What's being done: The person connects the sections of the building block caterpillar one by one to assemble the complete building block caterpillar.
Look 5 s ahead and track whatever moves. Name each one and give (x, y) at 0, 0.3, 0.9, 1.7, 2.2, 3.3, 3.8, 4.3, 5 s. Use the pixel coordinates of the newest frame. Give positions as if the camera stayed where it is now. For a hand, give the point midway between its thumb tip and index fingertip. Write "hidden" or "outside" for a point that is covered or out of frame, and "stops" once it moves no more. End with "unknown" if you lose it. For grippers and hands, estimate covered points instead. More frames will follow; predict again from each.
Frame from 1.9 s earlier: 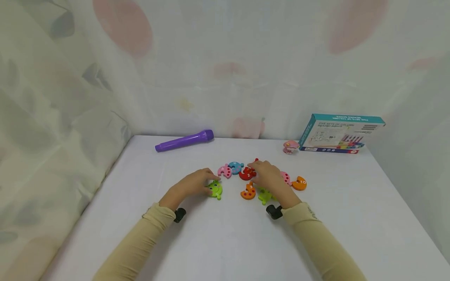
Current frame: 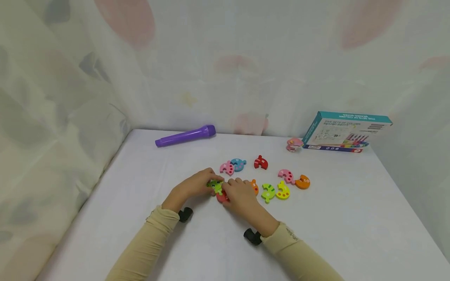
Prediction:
orange dotted block: (255, 187) (255, 187) (251, 190) (248, 192) (237, 198) stops
pink dotted block: (227, 168) (227, 168) (227, 168) (227, 168) (227, 168) (225, 169) (226, 170) (236, 180) (234, 186)
right hand: (218, 198) (218, 199) (245, 190) (240, 193) (229, 200) (220, 169) (220, 171) (229, 182) (229, 187)

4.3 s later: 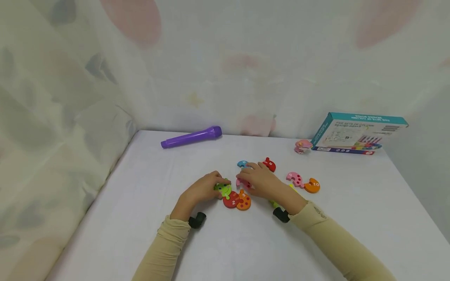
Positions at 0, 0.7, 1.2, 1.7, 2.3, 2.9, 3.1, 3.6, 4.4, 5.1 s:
lime green striped block: (274, 204) (274, 204) (274, 204) (274, 204) (274, 204) (268, 193) (262, 187) (246, 178) stops
right hand: (236, 185) (236, 190) (238, 189) (243, 168) (267, 188) (260, 197) (254, 191) (240, 182) (240, 175) (239, 167)

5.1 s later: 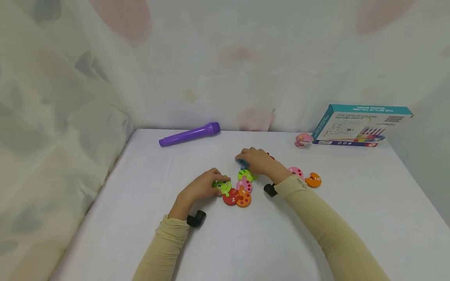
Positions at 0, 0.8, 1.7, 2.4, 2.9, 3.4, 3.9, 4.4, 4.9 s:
blue block: (243, 163) (259, 174) (258, 176) stops
yellow dotted block: (291, 192) (291, 192) (291, 192) (291, 192) (291, 192) (291, 192) (291, 190) (277, 182) (267, 181)
right hand: (238, 164) (253, 175) (250, 178) (250, 179) (264, 174) (287, 185) (283, 194) (268, 184) (259, 182)

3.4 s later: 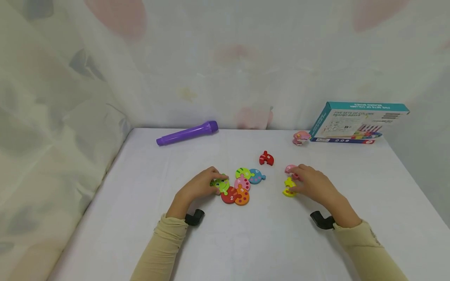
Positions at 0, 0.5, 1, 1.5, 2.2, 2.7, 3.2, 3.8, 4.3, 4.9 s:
yellow dotted block: (289, 187) (289, 188) (274, 180) (265, 179) stops
right hand: (285, 183) (281, 192) (266, 182) (257, 180) (266, 169) (262, 160) (261, 164) (262, 167) (260, 170) (274, 169)

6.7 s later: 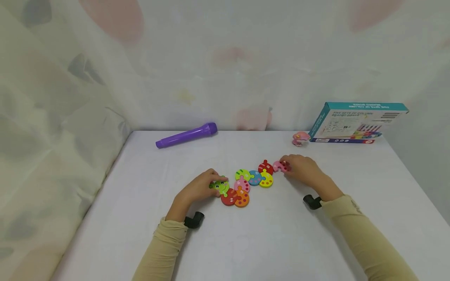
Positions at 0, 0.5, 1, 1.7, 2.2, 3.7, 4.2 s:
pink dotted block: (281, 166) (281, 165) (265, 159) stops
orange number 10 tail block: (315, 176) (315, 176) (315, 176) (315, 176) hidden (281, 159) (276, 162)
right hand: (278, 169) (277, 165) (263, 160) (262, 160) (268, 161) (273, 161) (269, 164)

